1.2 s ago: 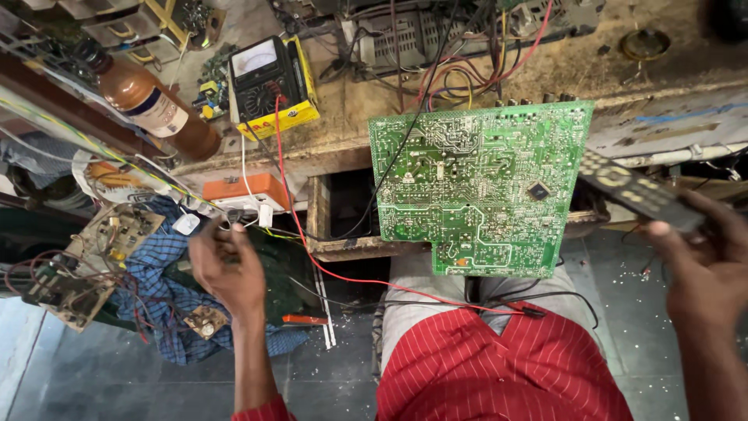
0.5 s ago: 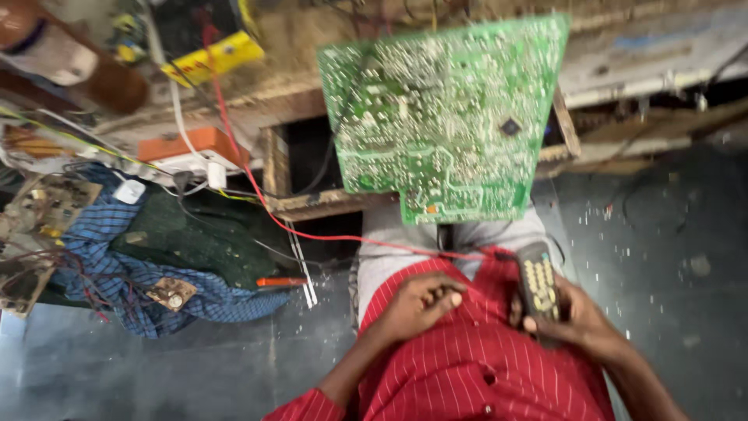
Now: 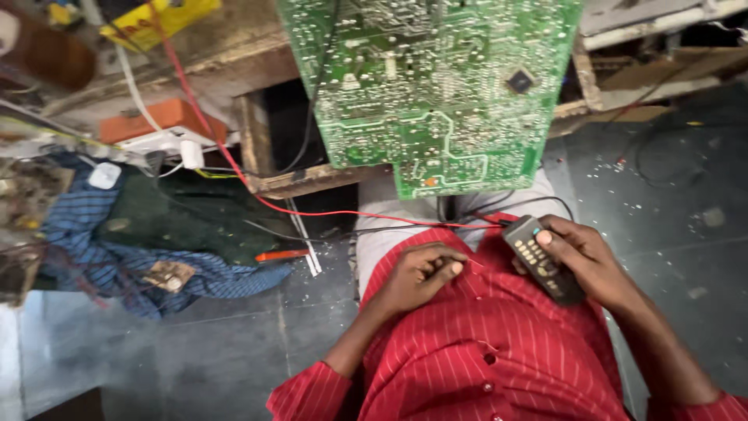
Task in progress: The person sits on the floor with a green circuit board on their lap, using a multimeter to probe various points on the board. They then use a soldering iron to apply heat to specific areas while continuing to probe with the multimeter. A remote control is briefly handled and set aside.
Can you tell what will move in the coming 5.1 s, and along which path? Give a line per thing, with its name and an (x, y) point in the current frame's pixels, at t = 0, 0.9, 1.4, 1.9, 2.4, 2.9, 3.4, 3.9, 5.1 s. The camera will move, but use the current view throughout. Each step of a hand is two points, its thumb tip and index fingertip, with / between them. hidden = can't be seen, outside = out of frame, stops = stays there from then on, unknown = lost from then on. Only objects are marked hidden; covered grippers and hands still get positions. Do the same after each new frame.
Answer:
black remote control: (542, 260) (554, 266) (541, 258) (537, 233) (457, 267) (373, 254) (380, 245) stops
red multimeter probe: (496, 225) (496, 225) (496, 225) (496, 225) (488, 224) (481, 223) (530, 250) (527, 208) (519, 194)
left hand: (457, 268)/(463, 262) (455, 264)/(462, 258) (457, 257)/(463, 252) (461, 261)/(464, 254) (476, 293)/(473, 270) (392, 261)/(392, 261) (395, 253)/(395, 250) (395, 247)/(395, 243) (395, 248)/(395, 255)
right hand: (543, 237)/(523, 240) (550, 230)/(542, 248) (531, 227)/(525, 228) (540, 212)/(530, 212) (499, 250)/(484, 237) (497, 228)/(500, 215) (516, 244)/(527, 238) (522, 221)/(527, 213) (494, 174)/(496, 159)

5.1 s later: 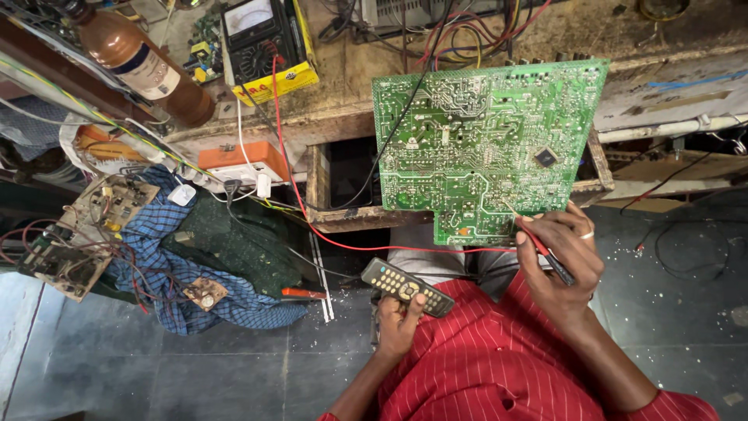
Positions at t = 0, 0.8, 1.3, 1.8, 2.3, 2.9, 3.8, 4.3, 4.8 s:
left hand: (421, 296)/(419, 304) (426, 292)/(425, 294) (425, 292)/(427, 295) (425, 292)/(426, 294) (423, 296)/(423, 300) (424, 292)/(424, 295) (422, 296)/(420, 300) (423, 291)/(422, 293) (425, 290)/(426, 291)
right hand: (522, 232)/(524, 219) (525, 228)/(521, 219) (525, 229)/(523, 219) (521, 229)/(522, 220) (520, 229)/(523, 215) (521, 227)/(523, 217) (533, 229)/(537, 216) stops

